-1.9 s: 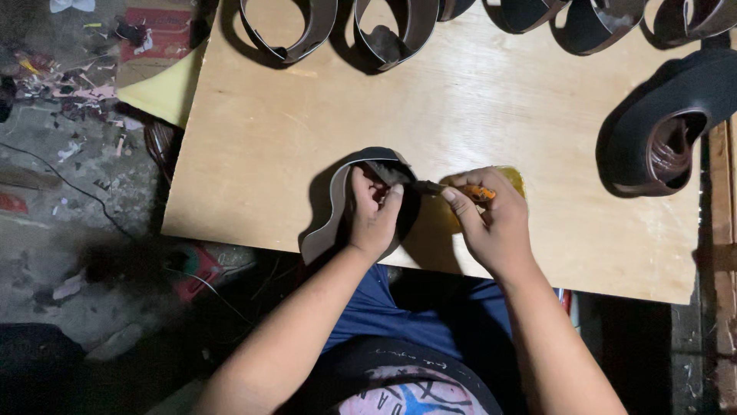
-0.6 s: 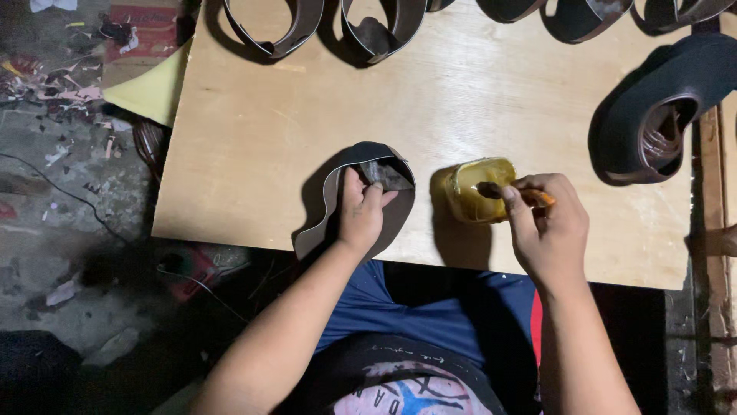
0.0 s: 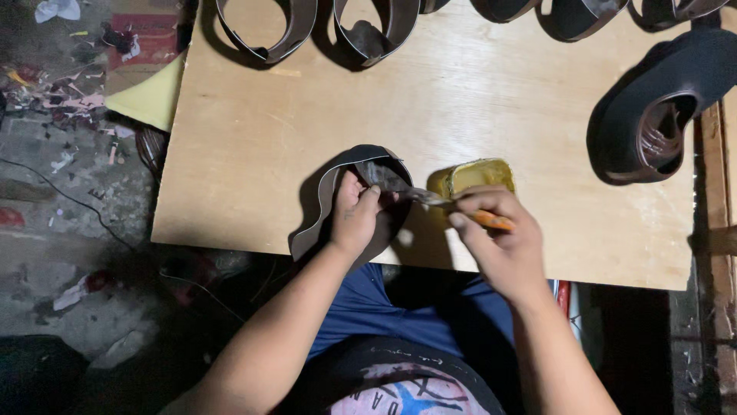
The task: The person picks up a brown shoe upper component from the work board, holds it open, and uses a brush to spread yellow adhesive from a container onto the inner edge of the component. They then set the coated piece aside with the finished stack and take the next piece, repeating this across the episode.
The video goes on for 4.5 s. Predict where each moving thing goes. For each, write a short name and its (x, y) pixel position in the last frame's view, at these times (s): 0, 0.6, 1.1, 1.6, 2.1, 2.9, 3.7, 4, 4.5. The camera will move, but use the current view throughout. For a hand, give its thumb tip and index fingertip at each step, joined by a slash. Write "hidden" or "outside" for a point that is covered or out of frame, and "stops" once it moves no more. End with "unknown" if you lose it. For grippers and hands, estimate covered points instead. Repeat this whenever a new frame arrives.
orange-handled glue brush: (458, 210) (410, 182) (415, 184) (408, 190) (409, 186) (380, 171) (419, 200) (462, 206) (453, 224)
brown and black shoe upper: (350, 201) (349, 201) (346, 203) (344, 201) (341, 202) (335, 205) (341, 208) (346, 208) (348, 247)
left hand: (379, 183)/(380, 171) (380, 189)/(385, 173) (367, 187)/(363, 186) (356, 183)/(359, 183) (353, 178)/(356, 177) (350, 181)/(357, 179) (348, 182)/(350, 185) (359, 193)/(358, 199) (368, 234)/(373, 229)
right hand: (459, 220)/(465, 210) (411, 191)/(413, 182) (416, 192)/(417, 185) (408, 199)/(410, 192) (407, 193)/(409, 186) (378, 176)/(383, 169) (423, 202)/(421, 198) (469, 182)/(464, 187) (437, 218)/(441, 219)

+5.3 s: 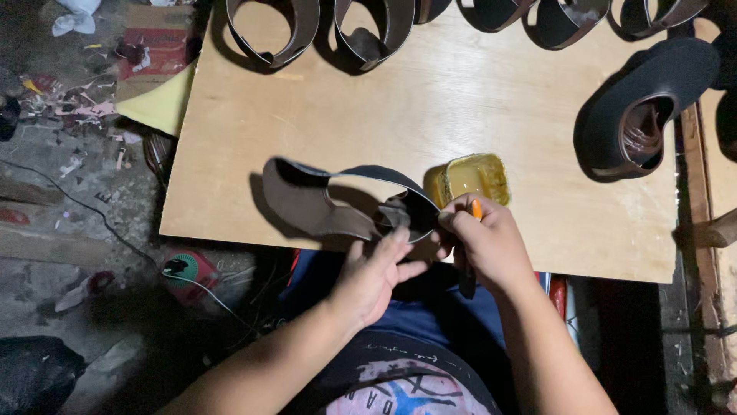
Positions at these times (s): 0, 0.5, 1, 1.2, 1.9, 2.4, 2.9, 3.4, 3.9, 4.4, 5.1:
orange-handled glue brush: (472, 240) (524, 192) (540, 174) (496, 208) (402, 191) (402, 201) (502, 191) (450, 220) (403, 206) (402, 208) (405, 220)
brown and black shoe upper: (348, 207) (356, 119) (366, 106) (353, 115) (372, 121) (374, 128) (371, 119) (387, 119) (405, 124) stops
left hand: (399, 234)/(406, 219) (378, 188)/(363, 165) (374, 169)/(368, 160) (369, 173)/(370, 165) (361, 181)/(366, 168) (364, 186)/(366, 169) (362, 180)/(349, 171) (364, 173)/(352, 167) (371, 178)/(352, 160) (369, 171)/(349, 162) (374, 187)/(353, 176)
right hand: (449, 215)/(443, 219) (544, 172)/(524, 175) (522, 181)/(540, 176) (491, 212)/(493, 203) (399, 195)/(397, 191) (399, 208)/(402, 201) (495, 190)/(502, 187) (451, 227)/(454, 220) (401, 209)/(403, 205) (396, 210)/(399, 202) (398, 226)/(405, 219)

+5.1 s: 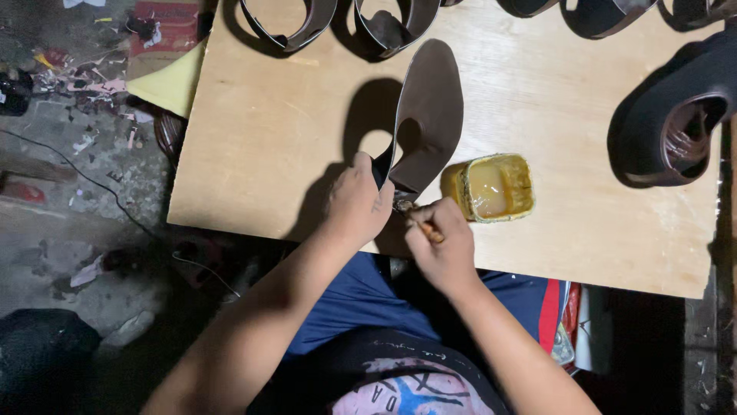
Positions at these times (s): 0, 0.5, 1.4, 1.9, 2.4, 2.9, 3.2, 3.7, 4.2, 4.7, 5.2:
orange-handled glue brush: (419, 220) (425, 218) (420, 238) (416, 232) (408, 223) (402, 223) (408, 228) (415, 238) (401, 237) (445, 241) (538, 228)
brown and black shoe upper: (421, 122) (416, 119) (408, 164) (408, 167) (387, 143) (375, 135) (373, 136) (374, 147) (376, 141) (398, 149) (423, 170)
left hand: (388, 184)/(367, 171) (391, 191)/(368, 178) (380, 204)/(380, 181) (374, 203)/(378, 183) (362, 197)/(373, 179) (358, 196)/(372, 182) (355, 196)/(373, 180) (361, 203)/(367, 187) (363, 205)/(373, 185) (371, 200)/(370, 183) (407, 235)/(413, 225)
right hand: (411, 226)/(419, 219) (418, 230)/(425, 218) (416, 251)/(425, 247) (414, 238)/(415, 233) (410, 230)/(411, 224) (406, 233)/(402, 228) (413, 239)/(412, 235) (420, 243)/(422, 238) (399, 244)/(398, 240) (454, 246)/(460, 243) (502, 224)/(514, 192)

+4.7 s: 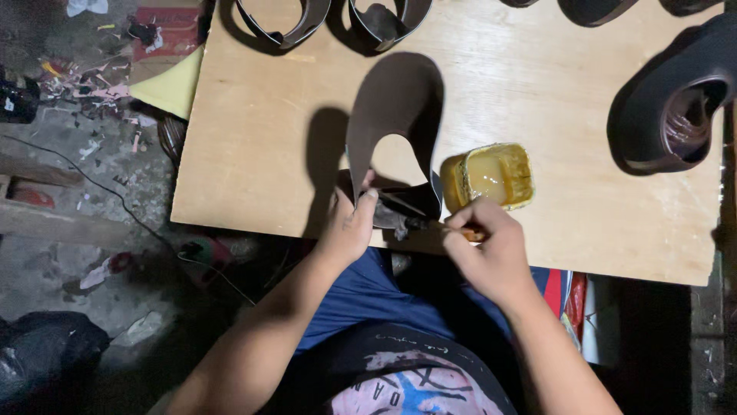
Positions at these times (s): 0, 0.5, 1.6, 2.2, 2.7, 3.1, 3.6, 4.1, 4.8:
orange-handled glue brush: (443, 228) (535, 212) (567, 35) hidden hidden hidden (461, 214) (477, 198) (553, 188)
brown and black shoe upper: (394, 138) (422, 156) outside stops
brown and black shoe upper: (679, 92) (679, 92) (679, 92) (703, 96) (433, 184) (383, 197) (354, 209) (371, 206) (370, 210)
left hand: (369, 191)/(368, 174) (404, 223)/(410, 214) (373, 139)/(377, 141) (375, 154)/(376, 154) (414, 233)/(439, 216) (388, 238)/(403, 243) (427, 225)/(418, 217) (407, 216)/(410, 193) (397, 201)/(385, 175)
right hand: (452, 233)/(457, 230) (498, 208)/(510, 176) outside (663, 163)/(687, 162) (528, 232)/(516, 202) (439, 220)/(448, 204) (438, 209)/(430, 206) (454, 194)/(449, 194) (546, 194)/(560, 179)

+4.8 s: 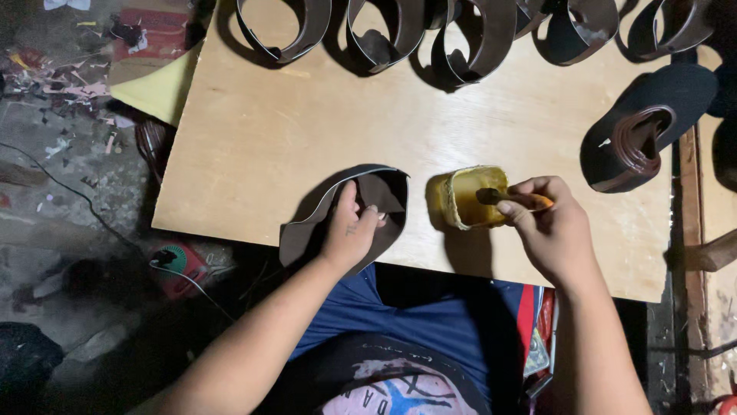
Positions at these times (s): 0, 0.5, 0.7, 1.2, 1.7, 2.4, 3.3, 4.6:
orange-handled glue brush: (514, 199) (538, 195) (494, 225) (408, 183) (395, 175) (413, 185) (494, 192) (420, 202)
right hand: (507, 204)/(519, 192) (530, 211)/(541, 197) (496, 229)/(498, 214) (404, 187)/(409, 177) (390, 179)/(390, 170) (413, 191)/(408, 185) (488, 195)/(493, 188) (411, 208)/(417, 200)

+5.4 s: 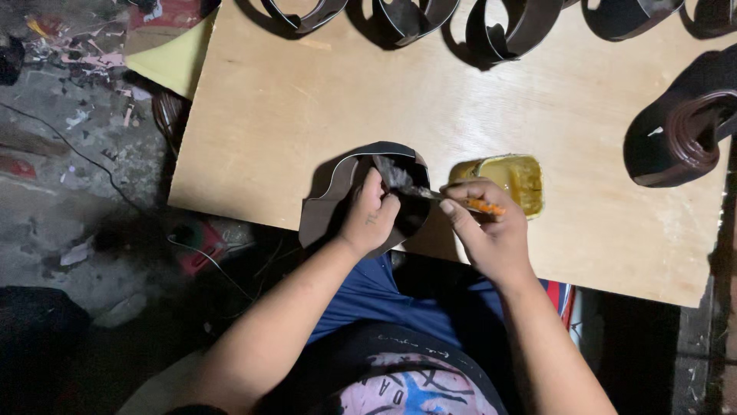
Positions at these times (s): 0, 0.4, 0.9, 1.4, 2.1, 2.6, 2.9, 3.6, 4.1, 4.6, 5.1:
orange-handled glue brush: (451, 199) (437, 189) (445, 198) (475, 196) (498, 204) (458, 216) (497, 225) (573, 195) (579, 203) (424, 215) (437, 206)
brown and black shoe upper: (364, 198) (362, 199) (362, 199) (361, 197) (362, 199) (354, 238) (367, 218) (359, 121) (381, 122) (379, 122) (401, 127)
left hand: (393, 196)/(395, 177) (396, 196)/(399, 179) (391, 191)/(393, 172) (387, 189)/(387, 176) (386, 190)/(376, 156) (386, 232)/(400, 207) (385, 294)/(401, 260) (383, 192)/(378, 166) (383, 178)/(380, 161) (383, 173)/(383, 169) (386, 180)/(386, 166)
right hand: (446, 207)/(450, 198) (431, 198)/(430, 190) (442, 206)/(441, 199) (470, 202)/(471, 196) (486, 194)/(481, 186) (446, 228)/(450, 215) (475, 220)/(473, 219) (589, 179)/(566, 182) (562, 212)/(575, 200) (421, 223)/(419, 209) (441, 217)/(436, 207)

